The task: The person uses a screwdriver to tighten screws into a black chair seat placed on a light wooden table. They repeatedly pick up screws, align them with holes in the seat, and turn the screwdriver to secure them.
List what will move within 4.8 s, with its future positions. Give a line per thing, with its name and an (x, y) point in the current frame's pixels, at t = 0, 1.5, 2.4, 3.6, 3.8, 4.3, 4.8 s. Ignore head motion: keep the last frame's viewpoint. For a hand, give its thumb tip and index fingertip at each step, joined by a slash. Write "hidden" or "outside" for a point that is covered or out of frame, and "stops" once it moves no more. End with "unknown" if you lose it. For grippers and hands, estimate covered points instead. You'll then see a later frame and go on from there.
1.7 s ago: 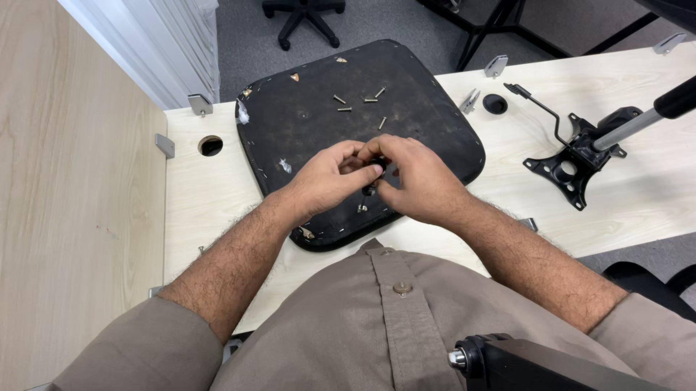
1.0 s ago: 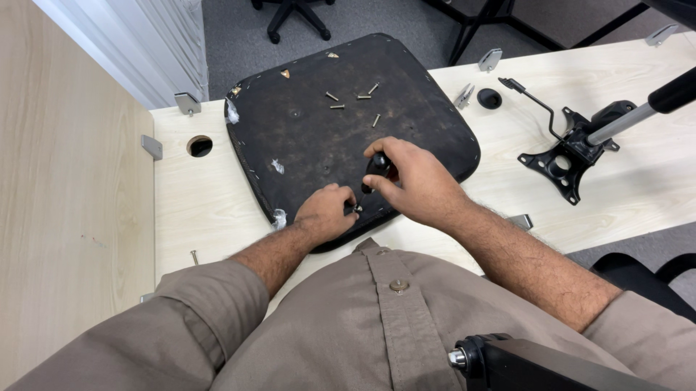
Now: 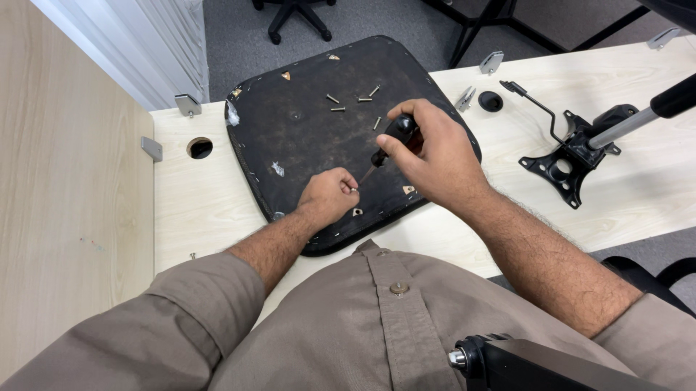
black-handled screwdriver: (389, 144) (422, 170) (447, 196) (366, 190) (360, 198) (361, 203) (360, 208)
metal screw: (355, 189) (346, 142) stops
left hand: (354, 198)/(354, 191) (276, 199)/(271, 218) (313, 214)/(306, 231) (325, 239)/(312, 242) (321, 236)/(315, 238) (320, 245)/(314, 229) (329, 247)/(326, 217)
right hand: (384, 139)/(395, 120) (398, 159)/(413, 151) (423, 184)/(436, 180) (357, 190)/(364, 174) (352, 199)/(357, 183) (353, 203)/(358, 188) (349, 213)/(355, 194)

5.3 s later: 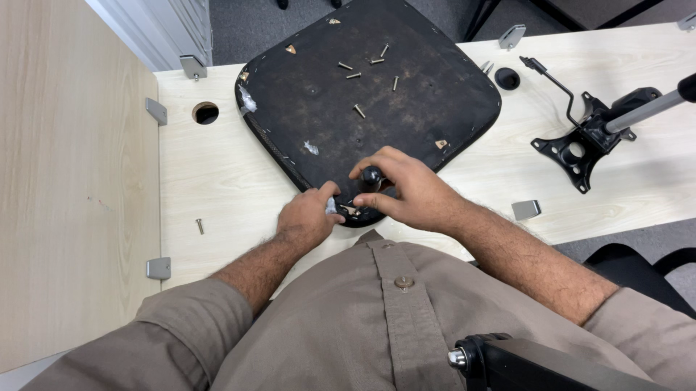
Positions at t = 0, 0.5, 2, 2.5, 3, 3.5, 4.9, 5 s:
left hand: (344, 221)/(335, 200) (338, 215)/(332, 190) (369, 174)/(354, 166) (368, 166)/(347, 171) (369, 164)/(349, 171) (365, 165)/(353, 162) (359, 168)/(357, 159) (360, 168)/(352, 161)
right hand: (356, 205)/(355, 178) (353, 207)/(350, 181) (359, 204)/(349, 188) (355, 195)/(356, 171) (355, 190)/(365, 168) (354, 195)/(359, 160) (365, 184)/(350, 162) (359, 192)/(359, 160)

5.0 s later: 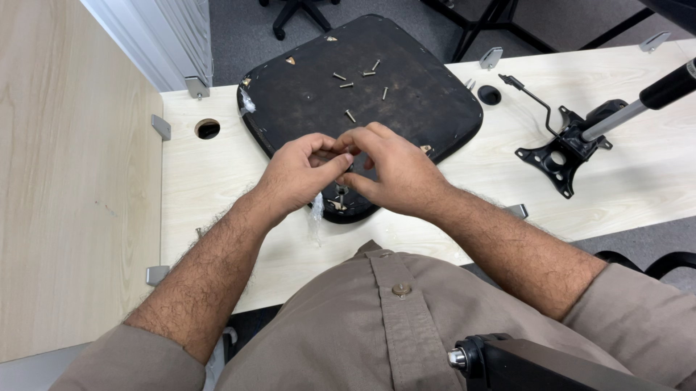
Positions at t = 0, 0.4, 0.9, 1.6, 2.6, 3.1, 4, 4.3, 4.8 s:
black-handled screwdriver: (344, 177) (338, 179) (342, 177) (339, 178) (340, 185) (339, 182) (340, 183) (331, 182) (337, 180)
left hand: (346, 160)/(340, 156) (335, 165)/(337, 155) (338, 162)/(340, 154) (335, 163)/(332, 160) (340, 173)/(335, 169) (344, 174)/(338, 169) (340, 168)/(339, 162) (330, 166)/(329, 167) (343, 162)/(337, 167)
right hand: (345, 181)/(345, 152) (339, 174)/(324, 156) (339, 172)/(329, 152) (339, 182)/(335, 149) (338, 188)/(340, 162) (341, 184)/(344, 158) (334, 189)/(326, 162) (352, 169)/(337, 155) (339, 192)/(343, 156)

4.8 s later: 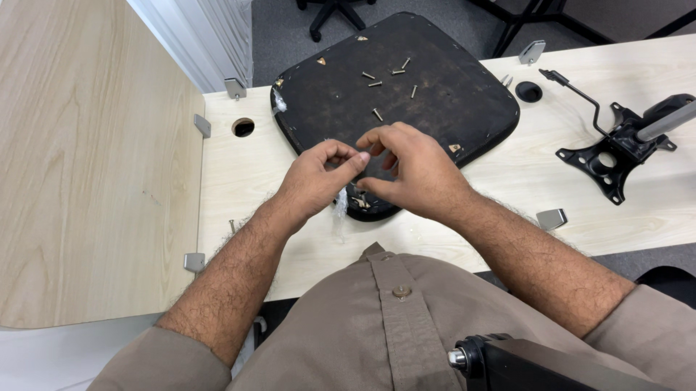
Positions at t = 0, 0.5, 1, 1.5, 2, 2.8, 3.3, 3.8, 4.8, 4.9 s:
left hand: (364, 157)/(358, 161) (365, 166)/(360, 153) (363, 168)/(360, 154) (369, 166)/(364, 158) (375, 167)/(351, 173) (372, 171)/(358, 165) (370, 166)/(359, 165) stops
right hand: (360, 185)/(364, 150) (361, 188)/(349, 163) (356, 187)/(344, 163) (357, 190)/(348, 165) (359, 190)/(360, 166) (367, 185)/(365, 165) (367, 180)/(361, 163) (368, 183)/(361, 164) (362, 183)/(357, 161) (361, 184)/(351, 163)

